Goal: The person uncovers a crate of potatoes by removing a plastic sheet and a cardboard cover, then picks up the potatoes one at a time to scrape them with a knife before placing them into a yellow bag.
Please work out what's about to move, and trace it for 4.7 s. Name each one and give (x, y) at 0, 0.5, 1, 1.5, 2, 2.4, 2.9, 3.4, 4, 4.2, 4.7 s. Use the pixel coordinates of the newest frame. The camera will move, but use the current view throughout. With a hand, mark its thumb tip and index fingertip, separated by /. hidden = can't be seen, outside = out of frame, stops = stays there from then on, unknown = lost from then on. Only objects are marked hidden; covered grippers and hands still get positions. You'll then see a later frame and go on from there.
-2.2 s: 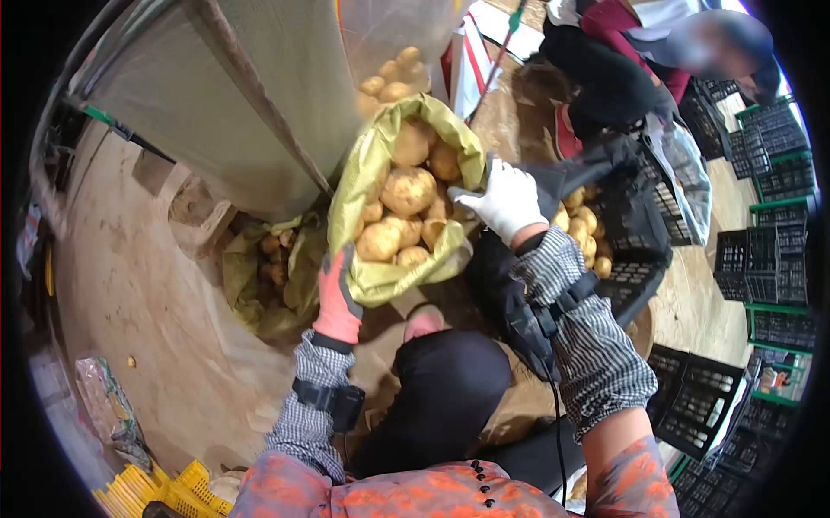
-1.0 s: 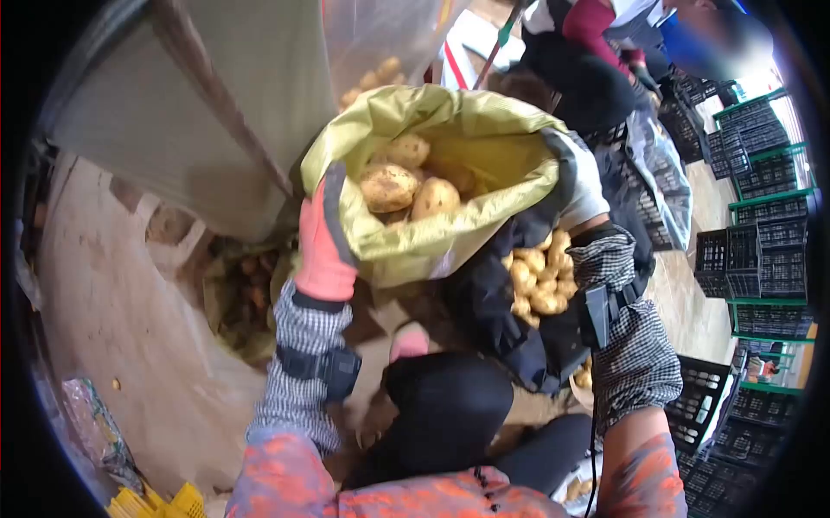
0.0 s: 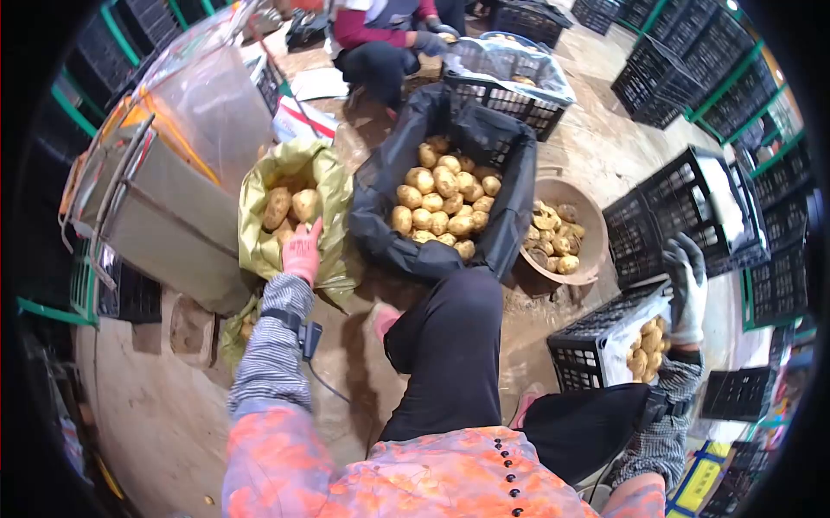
yellow woven sack: (296, 218) (560, 255) stops
black potato crate with white liner: (616, 347) (616, 347) (640, 351) (628, 344) (610, 350) stops
wooden-handled knife: hidden hidden hidden hidden hidden hidden hidden hidden (645, 438) (629, 357) (613, 360)
round potato: hidden (639, 363) (639, 363) (639, 363) (639, 363) (622, 363) (621, 352) (624, 341) (623, 334) (621, 335) (611, 345)
left hand: (313, 249)/(314, 218) (512, 232)/(536, 191) (596, 348)/(615, 344) (583, 318)/(590, 319) (572, 334)/(575, 334) (621, 341)/(630, 339) (620, 354)/(621, 341) (631, 330)/(621, 335) (625, 339)/(624, 325) (620, 348)/(624, 326) (602, 356)/(616, 336)
right hand: (680, 257)/(679, 238) (656, 412)/(659, 405) (599, 399)/(607, 393) (586, 373)/(592, 372) (575, 386)/(581, 384) (623, 370)/(635, 364) (613, 362)/(628, 344) (571, 472)/(571, 477) (652, 432)/(647, 431) (634, 362)/(623, 357) (613, 360)/(602, 356)

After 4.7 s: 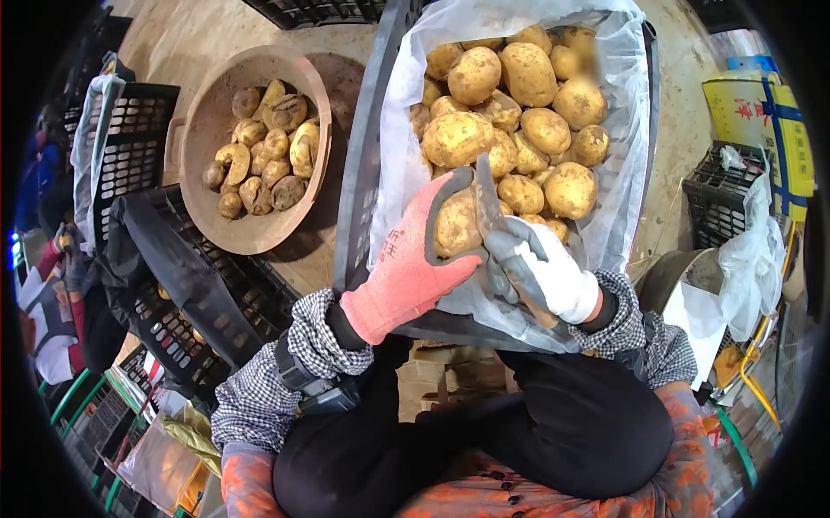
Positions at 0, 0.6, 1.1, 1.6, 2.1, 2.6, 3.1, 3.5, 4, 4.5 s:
wooden-handled knife: (501, 236) (506, 227) (488, 242) (487, 234) (489, 243) (526, 220) (486, 255) (630, 230) (626, 226) (523, 222)
round potato: (459, 224) (460, 221) (460, 229) (458, 216) (462, 211) (467, 220) (459, 214) (170, 343) hidden hidden
oval potato: (521, 243) (521, 243) (521, 243) (521, 243) (521, 243) (521, 243) (521, 243) (521, 243) (528, 237) (465, 208)
left hand: (465, 265)/(455, 184) (467, 262)/(456, 174) (457, 256)/(452, 181) (468, 247)/(455, 171) (468, 263)/(450, 167) (459, 211)/(465, 181) (435, 204)/(452, 176) (168, 335)/(151, 319) (511, 260)/(549, 251) (467, 215)/(462, 163)
right hand: (491, 257)/(475, 243) (513, 255)/(493, 233) (497, 257)/(489, 230) (494, 256)/(481, 254) (499, 258)/(490, 260) (529, 227)/(506, 246) (514, 256)/(501, 267) (664, 166)/(654, 199) (657, 163)/(644, 183) (531, 236)/(507, 225)

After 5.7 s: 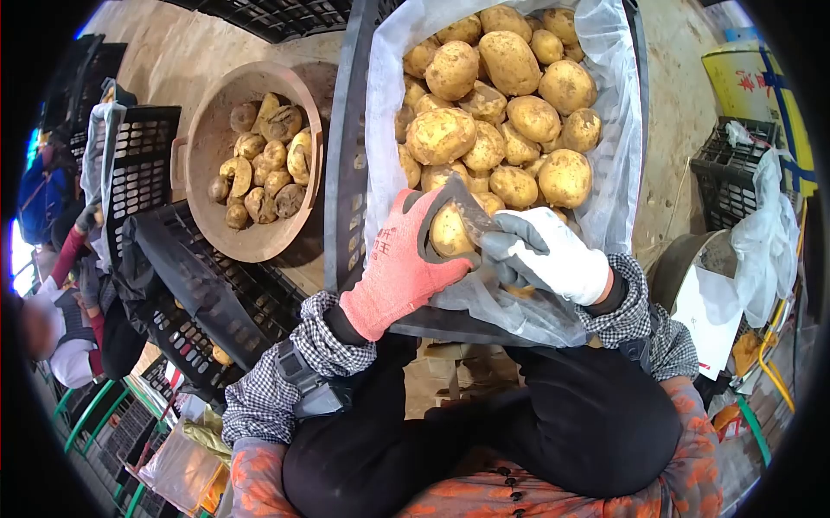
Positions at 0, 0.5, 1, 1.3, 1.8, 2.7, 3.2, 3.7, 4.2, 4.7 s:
wooden-handled knife: (486, 233) (479, 239) (535, 196) (531, 200) (483, 235) (518, 212) (544, 197) (539, 198) (553, 203) (548, 205)
oval potato: (455, 229) (458, 231) (483, 219) (469, 231) (459, 230) (462, 232) (489, 217) (485, 212) (431, 218) (207, 345)
left hand: (455, 264)/(444, 190) (456, 264)/(452, 196) (461, 272)/(458, 183) (474, 278)/(466, 188) (465, 267)/(452, 187) (471, 275)/(458, 185) (465, 274)/(464, 184) (458, 271)/(452, 178) (408, 257)/(433, 164) (213, 368)/(209, 281)
right hand: (498, 271)/(478, 240) (498, 258)/(478, 230) (531, 194)/(513, 183) (521, 230)/(511, 203) (499, 253)/(488, 225) (507, 212)/(494, 207) (530, 187)/(515, 181) (522, 191)/(506, 178) (536, 183)/(520, 183) (533, 161)/(522, 180)

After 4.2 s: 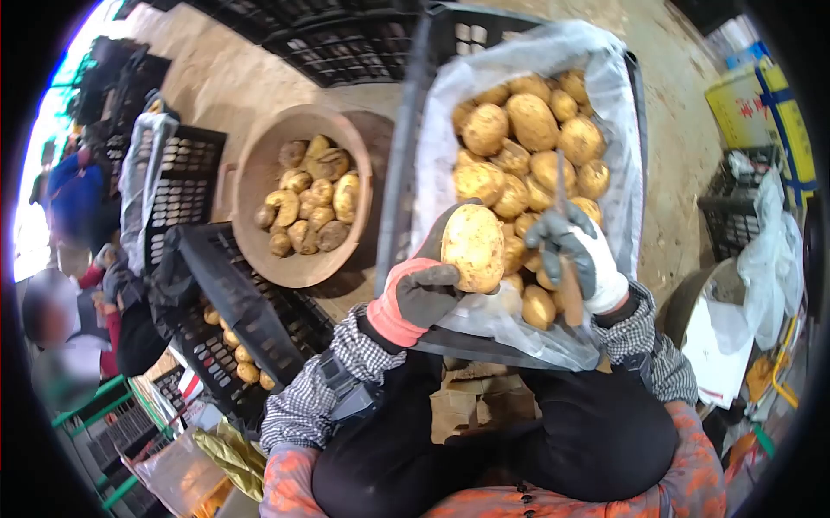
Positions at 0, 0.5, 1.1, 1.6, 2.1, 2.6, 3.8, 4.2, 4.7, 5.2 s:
wooden-handled knife: (565, 240) (562, 243) (591, 209) (600, 248) (608, 296) (612, 293) (509, 242) (501, 255) (499, 257) (615, 242)
oval potato: (473, 247) (281, 326) (259, 450) (243, 483) hidden hidden hidden hidden hidden hidden
large oblong potato: (532, 122) (532, 122) (532, 122) (532, 122) (532, 122) (533, 110) (453, 260) (446, 276) (457, 280) (247, 373)
left hand: (454, 277)/(472, 208) (267, 361)/(275, 286) (249, 463)/(249, 437) (245, 480)/(239, 472) (361, 340)/(355, 295) (520, 136)/(545, 105) (449, 274)/(448, 221) (447, 299)/(458, 250) (422, 259)/(463, 249) (242, 368)/(236, 341)
right hand: (552, 223)/(540, 224) (550, 206)/(542, 222) (575, 200)/(562, 183) (589, 205)/(577, 205) (607, 250)/(588, 258) (618, 248)/(594, 260) (513, 232)/(497, 252) (498, 251)/(485, 258) (493, 266)/(494, 275) (637, 183)/(617, 197)

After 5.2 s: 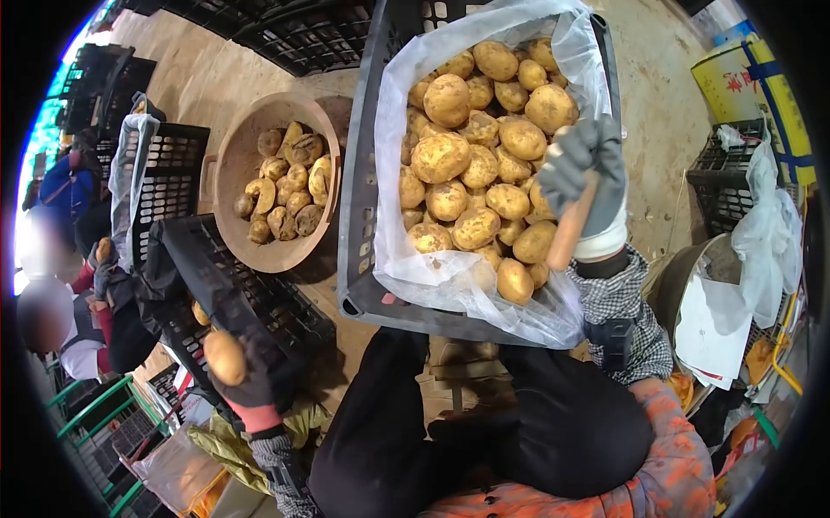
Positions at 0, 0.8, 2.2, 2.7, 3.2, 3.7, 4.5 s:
wooden-handled knife: (584, 201) (575, 195) (575, 191) (541, 234) (512, 268) (572, 239) (571, 217)
large rough potato: (441, 157) (441, 157) (291, 275) (236, 468) hidden hidden hidden
yellow potato: (475, 228) (475, 228) (475, 228) (475, 227) (476, 227) (477, 226) (141, 448)
left hand: (219, 352)/(213, 326) (289, 195)/(261, 174) (236, 290)/(277, 209) (220, 478)/(214, 460) (131, 461)/(120, 435) (477, 252)/(477, 204) (155, 466)/(147, 455)
right hand: (603, 136)/(582, 151) (585, 126)/(583, 148) (586, 128)/(574, 138) (524, 212)/(507, 186) (523, 293)/(509, 264) (577, 238)/(558, 218) (574, 231)/(568, 199)

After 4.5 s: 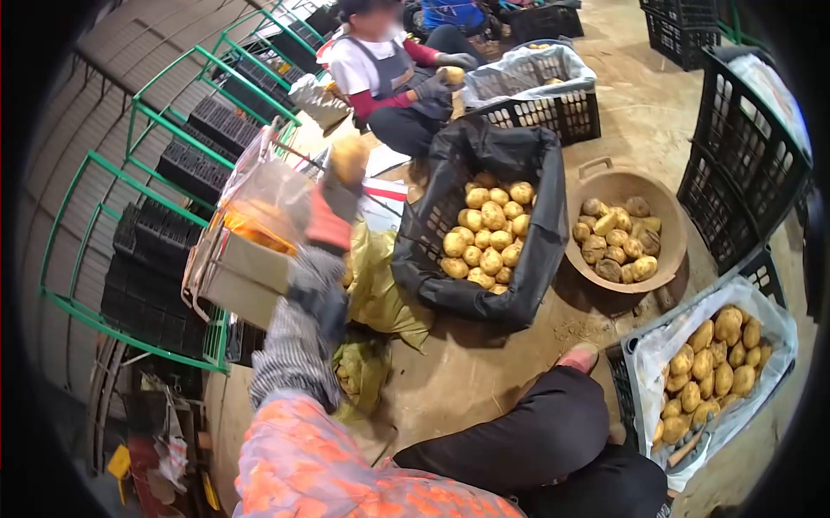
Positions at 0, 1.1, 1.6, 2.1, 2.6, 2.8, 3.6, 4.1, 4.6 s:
wooden-handled knife: (694, 438) (704, 436) (715, 415) (707, 377) (685, 387) (690, 384) (682, 384) (679, 387) (689, 388)
round muddy potato: hidden (687, 356) (702, 369) (696, 358) (679, 370) (688, 365) (672, 379) (680, 373) (683, 368)
left hand: (336, 179)/(345, 168) (678, 374)/(698, 355) (701, 372)/(712, 353) (695, 362)/(703, 345) (677, 384)/(689, 362) (685, 377)/(701, 350) (663, 385)/(685, 356) (671, 385)/(694, 357) (693, 349)/(689, 364)
right hand: (688, 445)/(702, 429) (712, 433)/(710, 422) (710, 421)/(704, 412) (707, 384)/(694, 385) (682, 400)/(685, 389) (686, 395)/(683, 384) (679, 395)/(672, 393) (674, 398)/(674, 391) (690, 393)/(681, 384)

